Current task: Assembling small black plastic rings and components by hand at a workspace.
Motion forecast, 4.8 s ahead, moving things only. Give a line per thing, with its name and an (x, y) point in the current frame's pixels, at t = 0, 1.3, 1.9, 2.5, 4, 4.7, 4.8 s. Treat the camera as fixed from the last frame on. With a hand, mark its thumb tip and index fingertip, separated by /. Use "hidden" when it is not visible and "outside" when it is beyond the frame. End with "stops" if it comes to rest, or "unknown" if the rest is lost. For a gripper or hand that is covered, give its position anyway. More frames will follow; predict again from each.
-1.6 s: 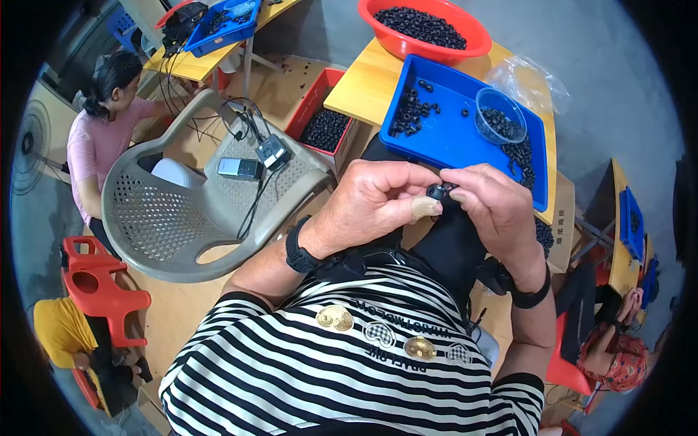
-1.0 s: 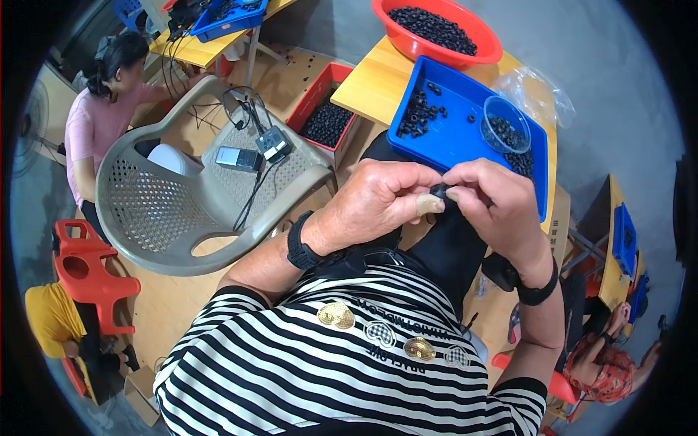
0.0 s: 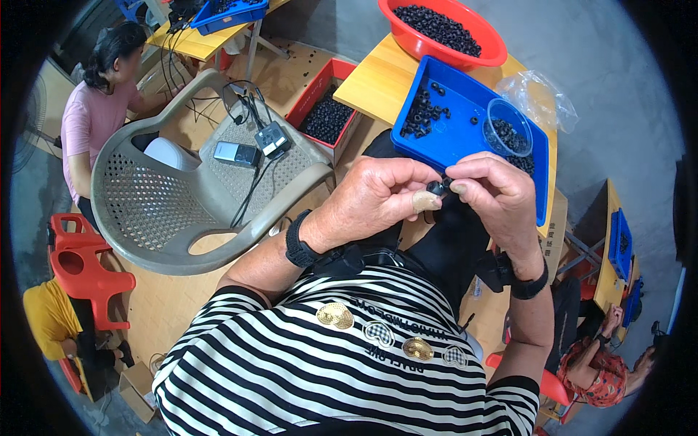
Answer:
black plastic ring: (435, 189) (427, 190) (434, 187) (442, 183) (442, 183) (447, 177) (459, 168)
left hand: (434, 201)/(438, 183) (427, 201)/(429, 186) (427, 191)/(435, 191) (434, 182)/(443, 189) (434, 177)/(446, 191) (426, 162)/(438, 182) (417, 163)/(430, 178)
right hand: (454, 187)/(453, 175) (439, 193)/(439, 182) (437, 194)/(437, 185) (423, 207)/(444, 165) (430, 186)/(446, 168) (437, 185)/(450, 164) (451, 178)/(460, 157)

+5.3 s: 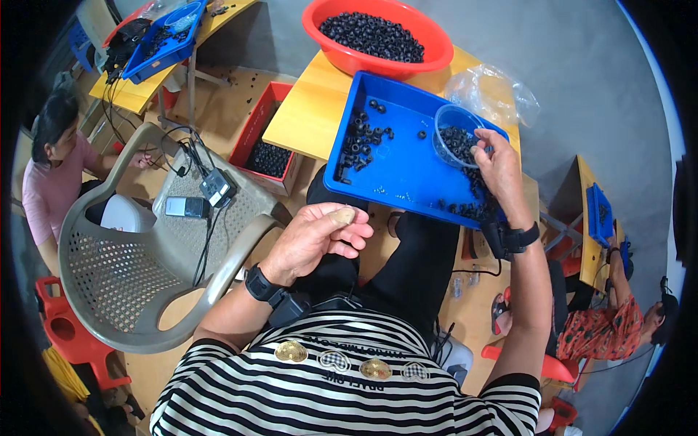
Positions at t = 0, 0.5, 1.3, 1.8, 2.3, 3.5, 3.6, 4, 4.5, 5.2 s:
clear plastic bag: (491, 95) (491, 95) (481, 91) (476, 100) (476, 106) (473, 97) stops
handful of small metal springs: hidden hidden hidden hidden hidden hidden hidden (473, 93) (472, 110) (399, 169)
left hand: (347, 209)/(363, 218) (351, 209)/(366, 219) (338, 194)/(349, 205) (327, 191)/(340, 200) (328, 191)/(344, 196) (326, 190)/(340, 195) (327, 191)/(339, 197) (325, 190)/(337, 197) (329, 176)/(343, 186) (332, 175)/(347, 185)
right hand: (477, 149)/(480, 134) (438, 198)/(439, 194) (511, 89)/(510, 91) (472, 101)/(472, 103) (456, 96)/(451, 100) (465, 95)/(462, 93) (465, 94)/(463, 90) (470, 90)/(470, 86) (472, 106)/(469, 95) (434, 154)/(423, 144)

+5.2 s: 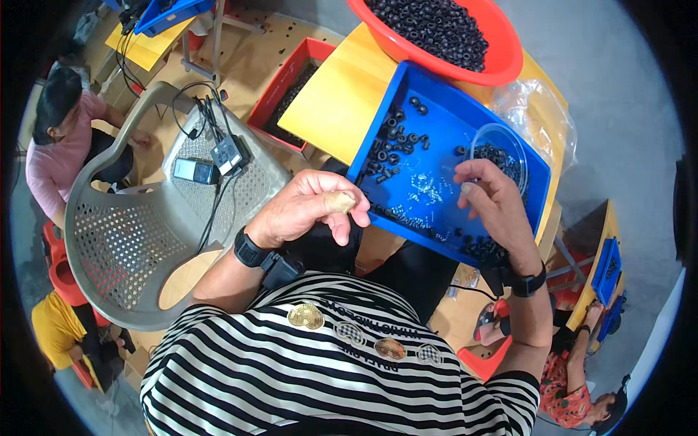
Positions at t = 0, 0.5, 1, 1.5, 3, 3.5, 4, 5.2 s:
left hand: (349, 196)/(363, 207) (351, 194)/(364, 206) (348, 207)/(360, 215) (357, 208)/(370, 215) (331, 230)/(349, 232) (355, 260)/(376, 259) (352, 258)/(369, 258) (356, 255)/(372, 253)
right hand: (468, 189)/(460, 173) (507, 177)/(496, 167) unknown

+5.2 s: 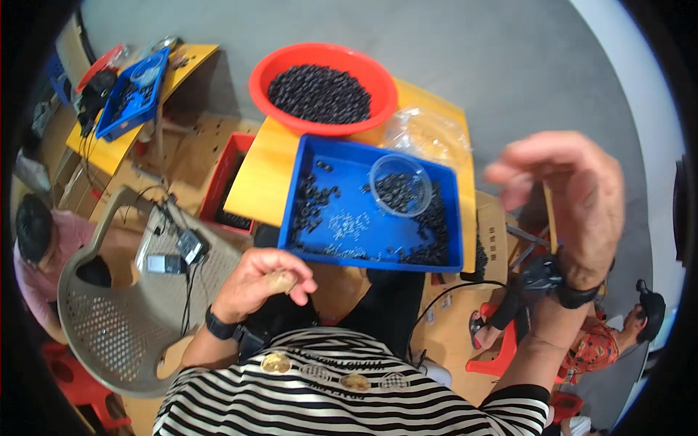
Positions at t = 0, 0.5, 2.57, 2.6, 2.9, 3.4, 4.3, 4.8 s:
left hand: (293, 277)/(307, 275) (290, 264)/(304, 263) (312, 266)/(321, 252) (311, 266)/(320, 251) (305, 259)/(314, 244) unknown
right hand: (594, 183)/(505, 163) (387, 244)/(380, 227) (374, 229)/(371, 213) (375, 228)/(372, 213) (374, 228)/(372, 219) (368, 235)/(367, 229) (377, 231)/(374, 222) (372, 231)/(369, 226)

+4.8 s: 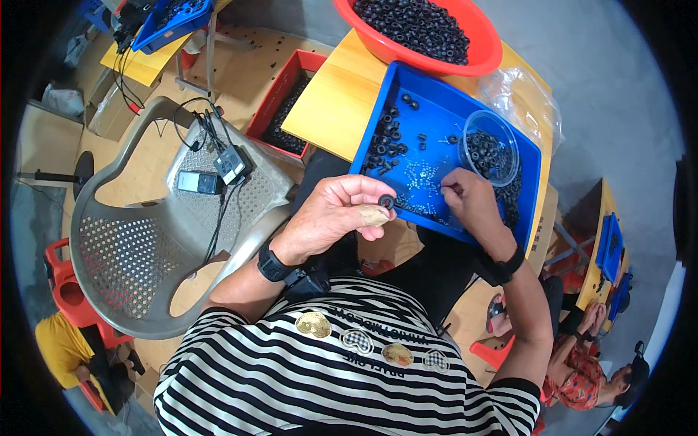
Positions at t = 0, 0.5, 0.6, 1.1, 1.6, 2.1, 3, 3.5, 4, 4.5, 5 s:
black plastic ring: (386, 203) (399, 207) (399, 208) (403, 211) (402, 210) (407, 207) (397, 208) (394, 228) (399, 226) (406, 220) (417, 217)
left hand: (382, 208)/(392, 194) (394, 218)/(403, 201) (397, 221)/(403, 200) (402, 226)/(401, 203) (401, 223)/(405, 202) (403, 223)/(407, 196) (395, 214)/(405, 201) (392, 237)/(403, 220) (393, 237)/(406, 217) (402, 229)/(414, 211) (413, 229)/(425, 208)
right hand: (448, 191)/(446, 183) (429, 219)/(429, 208) (427, 221)/(426, 211) (428, 222)/(429, 212) (415, 208)/(414, 199) (416, 203)/(414, 196) (418, 212)/(408, 201) (409, 235)/(406, 224) (502, 209)/(503, 205) (486, 211)/(489, 204) (461, 212)/(454, 197)

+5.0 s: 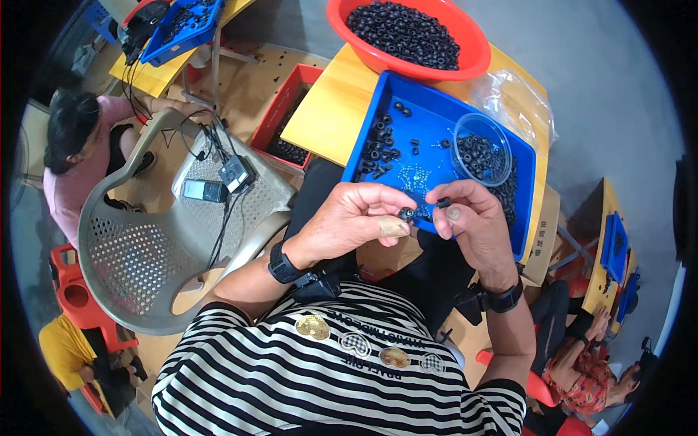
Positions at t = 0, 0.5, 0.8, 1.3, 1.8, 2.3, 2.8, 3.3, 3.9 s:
small black plastic insert: (443, 203) (421, 204) (417, 206) (410, 206) hidden hidden hidden hidden hidden
left hand: (403, 226)/(414, 206) (399, 225)/(410, 202) (400, 223)/(409, 204) (396, 220)/(405, 197) (390, 220)/(399, 209) (390, 222)/(400, 213) (392, 216)/(403, 215) (399, 210)/(406, 208) (398, 215)/(408, 215)
right hand: (449, 209)/(442, 194) (428, 209)/(421, 196) (422, 212)/(418, 199) (416, 214)/(409, 202) (411, 219)/(401, 207) (408, 219)/(398, 207) (407, 223)/(396, 205) (394, 222)/(407, 195) (389, 219)/(410, 196)

